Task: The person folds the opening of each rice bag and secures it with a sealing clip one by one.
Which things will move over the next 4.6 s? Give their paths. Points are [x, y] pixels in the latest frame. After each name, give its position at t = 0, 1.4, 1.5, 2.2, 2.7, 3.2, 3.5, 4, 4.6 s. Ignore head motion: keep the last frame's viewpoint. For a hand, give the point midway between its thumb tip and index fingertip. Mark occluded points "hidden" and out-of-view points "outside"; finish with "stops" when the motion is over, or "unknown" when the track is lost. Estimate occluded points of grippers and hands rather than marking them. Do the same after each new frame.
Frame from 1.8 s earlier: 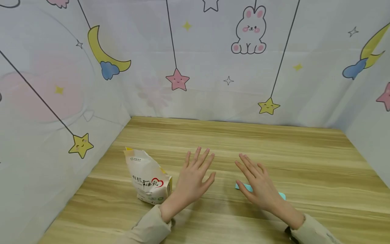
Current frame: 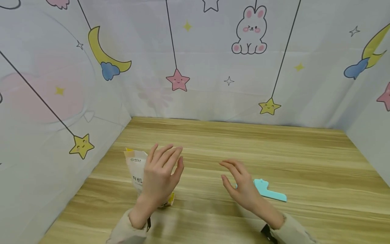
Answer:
white and yellow rice bag: [140, 178] [140, 178] [140, 178] [140, 178] [153, 183] stops
left hand: [179, 152] [155, 150] [154, 151] [150, 156] [151, 156] [149, 160] [146, 160] [140, 159] [139, 159]
right hand: [217, 168] [195, 164] [192, 163] [175, 165] [164, 169] [157, 170] stops

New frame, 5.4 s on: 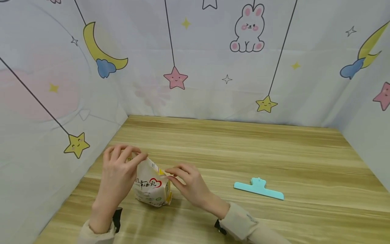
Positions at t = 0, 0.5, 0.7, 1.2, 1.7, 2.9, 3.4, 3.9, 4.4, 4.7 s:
right hand: [164, 174] [170, 177] [174, 178] [184, 182] [194, 182] [217, 178] [228, 180] [237, 180] [241, 180] [244, 181]

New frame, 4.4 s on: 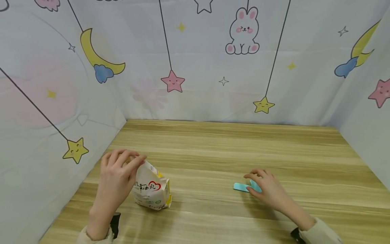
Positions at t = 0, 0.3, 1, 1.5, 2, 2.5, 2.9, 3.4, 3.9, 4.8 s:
turquoise sealing clip: [256, 188] [256, 188] [256, 188] [254, 187] [254, 186] [254, 188] [254, 188] [254, 188] [254, 185] [252, 180]
right hand: [241, 181] [243, 182] [245, 184] [247, 183] [247, 184] [248, 184] [248, 184] [248, 183] [250, 184] [247, 181]

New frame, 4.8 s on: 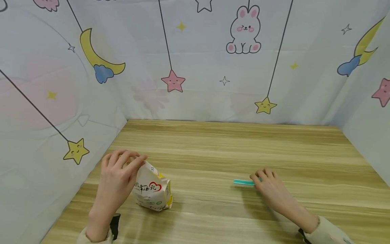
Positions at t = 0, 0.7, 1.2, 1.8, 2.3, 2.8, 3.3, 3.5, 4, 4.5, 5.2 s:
turquoise sealing clip: [254, 183] [247, 177] [244, 176] [237, 175] [232, 174] [226, 176] [220, 174] [216, 173] [208, 171] [203, 170] [196, 171]
right hand: [248, 182] [240, 174] [238, 175] [232, 172] [228, 171] [224, 172] [218, 170] [215, 168] [207, 166] [203, 165] [196, 166]

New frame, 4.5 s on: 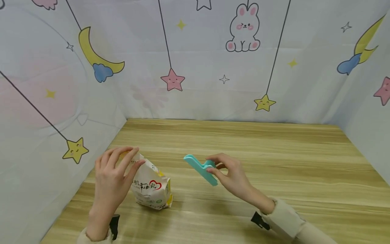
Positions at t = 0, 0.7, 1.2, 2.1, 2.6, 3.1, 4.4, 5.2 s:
turquoise sealing clip: [202, 169] [196, 169] [189, 168] [176, 168] [172, 166] [169, 162] [159, 164] [157, 163]
right hand: [203, 164] [196, 165] [189, 163] [176, 163] [172, 161] [170, 156] [162, 158] [159, 158]

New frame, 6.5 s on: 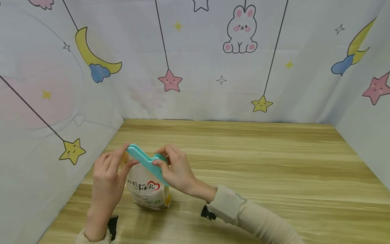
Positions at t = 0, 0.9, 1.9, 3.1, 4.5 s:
left hand: [131, 153] [132, 152] [139, 150] [147, 154] [144, 159]
right hand: [152, 158] [152, 157] [154, 159] [160, 176] [160, 176]

